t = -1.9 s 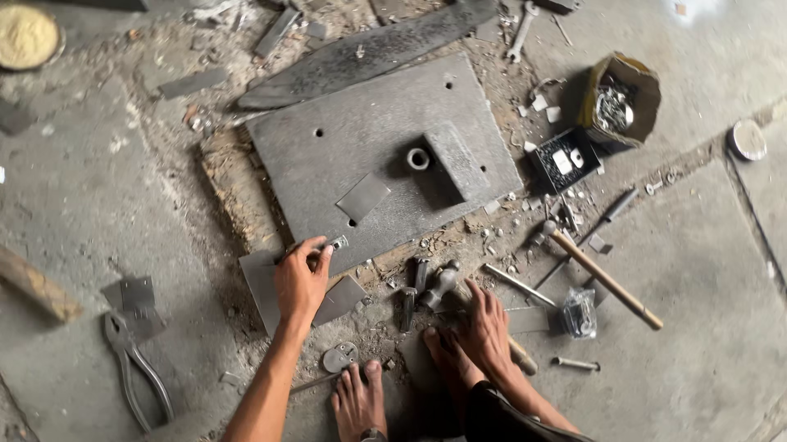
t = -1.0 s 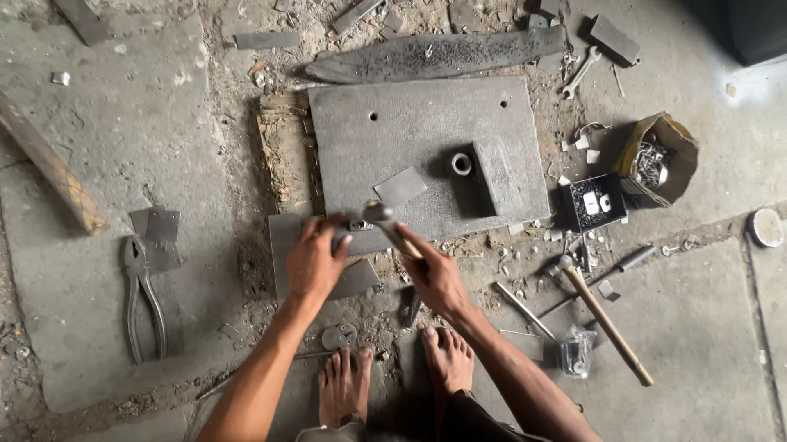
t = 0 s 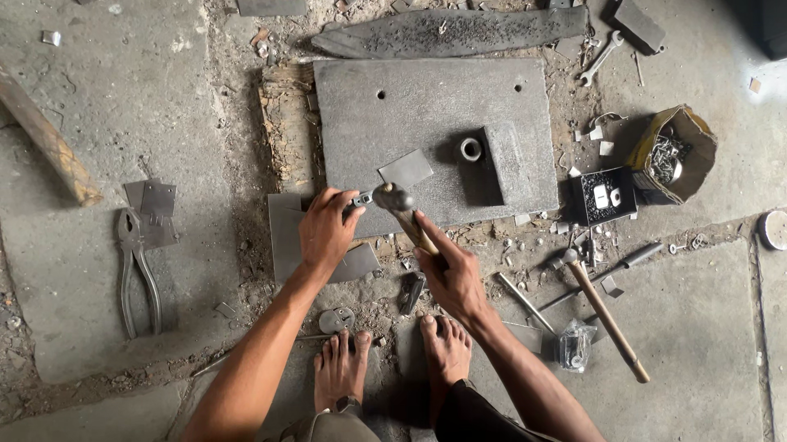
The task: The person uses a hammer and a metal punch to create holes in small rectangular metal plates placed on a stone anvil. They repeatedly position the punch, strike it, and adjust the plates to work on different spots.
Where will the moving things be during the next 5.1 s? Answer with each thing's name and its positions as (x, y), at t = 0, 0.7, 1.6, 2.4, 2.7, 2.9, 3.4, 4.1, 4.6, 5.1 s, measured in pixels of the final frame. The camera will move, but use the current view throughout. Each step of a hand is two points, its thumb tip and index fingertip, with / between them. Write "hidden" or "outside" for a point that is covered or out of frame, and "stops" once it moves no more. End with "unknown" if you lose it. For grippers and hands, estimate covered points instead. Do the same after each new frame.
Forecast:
ball-peen hammer with thick worn handle: (418, 233) (410, 225) (424, 237) (399, 238) (421, 239) (441, 246) (398, 246) (358, 238) (358, 231) (396, 242)
small shiny metal latch piece: (360, 199) (361, 201) (361, 205) (326, 212) (351, 211) (347, 204) (321, 207) (319, 209) (317, 203) (334, 202)
left hand: (362, 209)/(354, 194) (362, 211)/(353, 197) (350, 221)/(349, 212) (327, 214)/(327, 200) (356, 227)/(347, 208) (345, 215)/(340, 202) (321, 213)/(319, 199) (305, 206)/(316, 197) (318, 214)/(317, 204) (335, 209)/(328, 180)
right hand: (420, 251)/(424, 216) (411, 240)/(414, 205) (421, 256)/(425, 218) (403, 250)/(400, 212) (421, 256)/(424, 220) (440, 261)/(447, 226) (398, 261)/(399, 223) (359, 249)/(354, 212) (367, 250)/(358, 217) (399, 249)/(401, 213)

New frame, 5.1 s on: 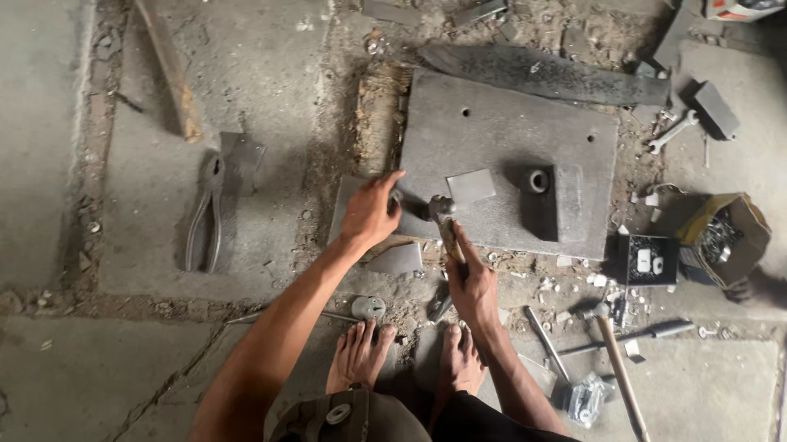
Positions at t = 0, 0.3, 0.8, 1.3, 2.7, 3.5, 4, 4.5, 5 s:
ball-peen hammer with thick worn handle: (453, 247) (448, 251) (431, 248) (433, 248) (512, 350) (520, 377) (520, 377) (517, 368) (584, 368)
small shiny metal latch piece: (395, 199) (381, 209) (382, 213) (386, 220) (409, 214) hidden hidden hidden hidden
small rectangular gray metal plate: (471, 187) (471, 187) (471, 187) (471, 187) (471, 187) (471, 187) (470, 195) (434, 183) (441, 182)
left hand: (395, 206)/(396, 177) (382, 203)/(379, 195) (373, 211)/(370, 213) (379, 218)/(377, 216) (400, 214)/(405, 213) (454, 261)/(453, 253) (456, 218)/(454, 190) (415, 205)/(414, 173) (398, 213)/(397, 178)
right hand: (450, 255)/(461, 223) (446, 264)/(457, 230) (429, 260)/(438, 226) (431, 262)/(440, 228) (513, 335)/(519, 314) (610, 291)/(606, 279) (551, 318)/(560, 308) (509, 375)/(531, 362) (555, 383)/(575, 368)

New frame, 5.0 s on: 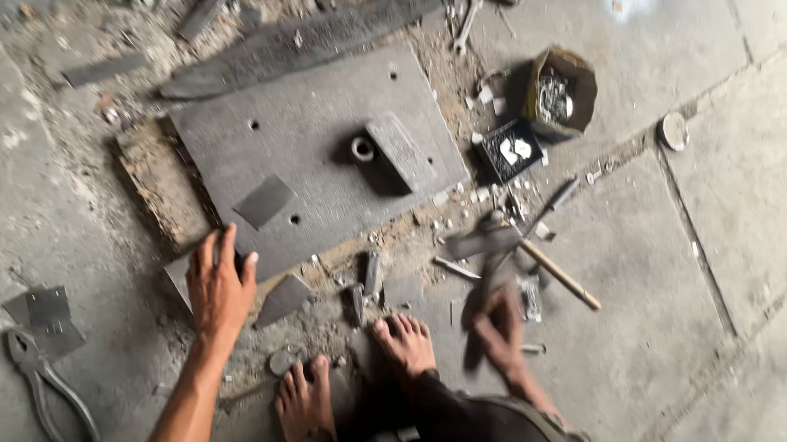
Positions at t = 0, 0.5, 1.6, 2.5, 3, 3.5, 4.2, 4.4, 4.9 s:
ball-peen hammer with thick worn handle: (487, 289) (459, 251) (379, 239) (385, 246) stops
left hand: (254, 255)/(230, 225) (259, 253)/(240, 221) (272, 278)/(260, 245) (212, 169)/(197, 137) (210, 179)/(198, 152) (201, 170)/(190, 185) (189, 136)/(174, 177) (174, 148)/(164, 172) (142, 192)/(132, 169)
right hand: (473, 315)/(482, 291) (422, 263)/(419, 258) (386, 268)/(394, 262) (452, 229)/(442, 206) (270, 361)/(247, 342) (288, 368)/(260, 349) (263, 350)/(247, 318) (277, 374)/(261, 331) (294, 383)/(269, 349)

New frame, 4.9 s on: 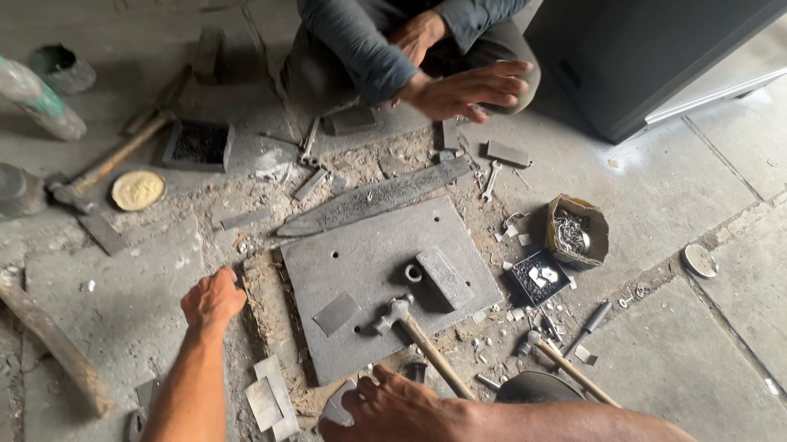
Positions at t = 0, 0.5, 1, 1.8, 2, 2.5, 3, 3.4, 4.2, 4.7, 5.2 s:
ball-peen hammer with thick worn handle: (429, 351) (429, 351) (429, 351) (429, 351) (429, 351) (403, 339) (359, 289) (354, 290) (362, 299) (370, 315) (368, 319)
small rectangular gray metal plate: (336, 314) (336, 314) (336, 314) (336, 314) (336, 314) (315, 294) (324, 292) stops
left hand: (234, 294)/(229, 277) (234, 294)/(229, 278) (236, 293)/(230, 275) (232, 293)/(224, 283) (229, 299)/(222, 286) (316, 295)/(268, 249) stops
right hand: outside/(325, 425) outside/(335, 435) outside (369, 431)/(334, 391) (418, 325)/(397, 303) (409, 362)/(403, 339) (373, 309)/(371, 279) (372, 310)/(367, 280) (380, 324)/(375, 295) (383, 333)/(378, 303) (387, 341)/(379, 312)

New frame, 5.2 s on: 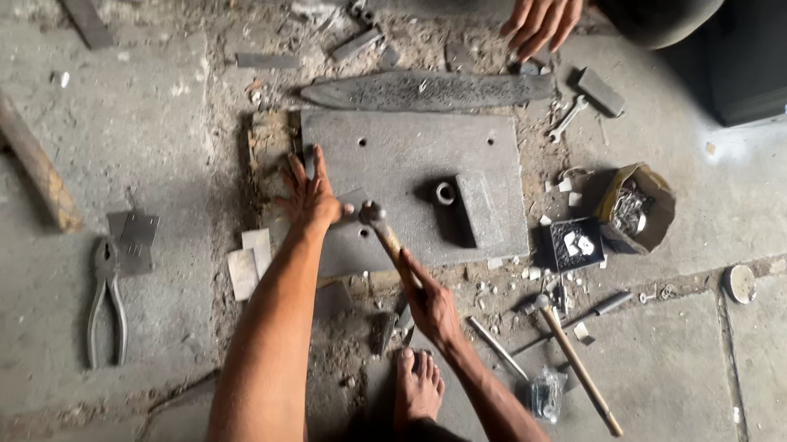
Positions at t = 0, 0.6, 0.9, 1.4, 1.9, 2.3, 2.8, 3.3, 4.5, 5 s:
ball-peen hammer with thick worn handle: (396, 254) (380, 271) (367, 264) (391, 269) (416, 255) (434, 261) (424, 248) (411, 245) (381, 262) (370, 251)
small rectangular gray metal plate: (352, 206) (357, 211) (354, 204) (359, 213) (357, 219) (368, 217) (359, 204) (355, 209) (358, 201) (351, 197)
left hand: (350, 209)/(309, 145) (354, 214)/(300, 146) (353, 218)/(298, 145) (353, 215)/(297, 142) (349, 221)/(312, 160) (354, 224)/(346, 208) (344, 207)/(332, 190) (333, 205)/(333, 186) (350, 210)/(331, 143) (345, 211)/(338, 128)
right hand: (407, 282)/(408, 250) (389, 290)/(386, 257) (381, 296)/(376, 265) (398, 290)/(399, 258) (417, 280)/(423, 248) (434, 292)/(445, 260) (430, 280)/(437, 246) (420, 272)/(423, 239) (396, 289)/(392, 257) (386, 278)/(382, 246)

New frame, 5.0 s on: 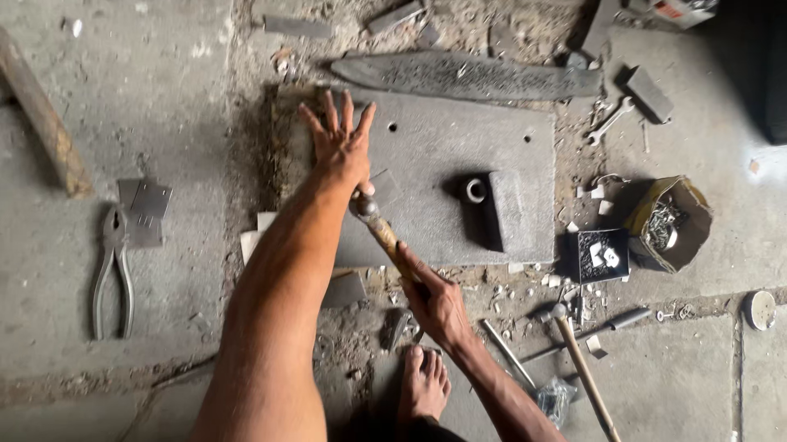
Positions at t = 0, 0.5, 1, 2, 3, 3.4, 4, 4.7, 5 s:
ball-peen hammer with thick worn handle: (391, 246) (384, 239) (430, 286) (477, 315) (466, 311) (466, 322) (466, 322) (467, 315) (460, 314)
small rectangular gray metal plate: (380, 190) (381, 196) (378, 194) (376, 213) (378, 209) (376, 211) (385, 223) (398, 241) (398, 241)
steel rod punch: (509, 355) (509, 355) (509, 355) (509, 355) (509, 355) (503, 349) (538, 322) (329, 259) (322, 236)
left hand: (367, 196)/(368, 103) (367, 202)/(369, 102) (372, 195)/(363, 120) (367, 246)/(356, 182) (369, 239)/(356, 179) (368, 241)/(358, 184) (435, 285)/(434, 235) (339, 255)/(336, 241) (321, 237)/(314, 224)
right hand: (405, 276)/(404, 242) (393, 265)/(391, 229) (435, 307)/(439, 274) (480, 317)/(478, 289) (474, 336)/(468, 322) (496, 349)/(501, 338) (522, 301)/(558, 297) (458, 321)/(467, 308) (457, 333)/(478, 304)

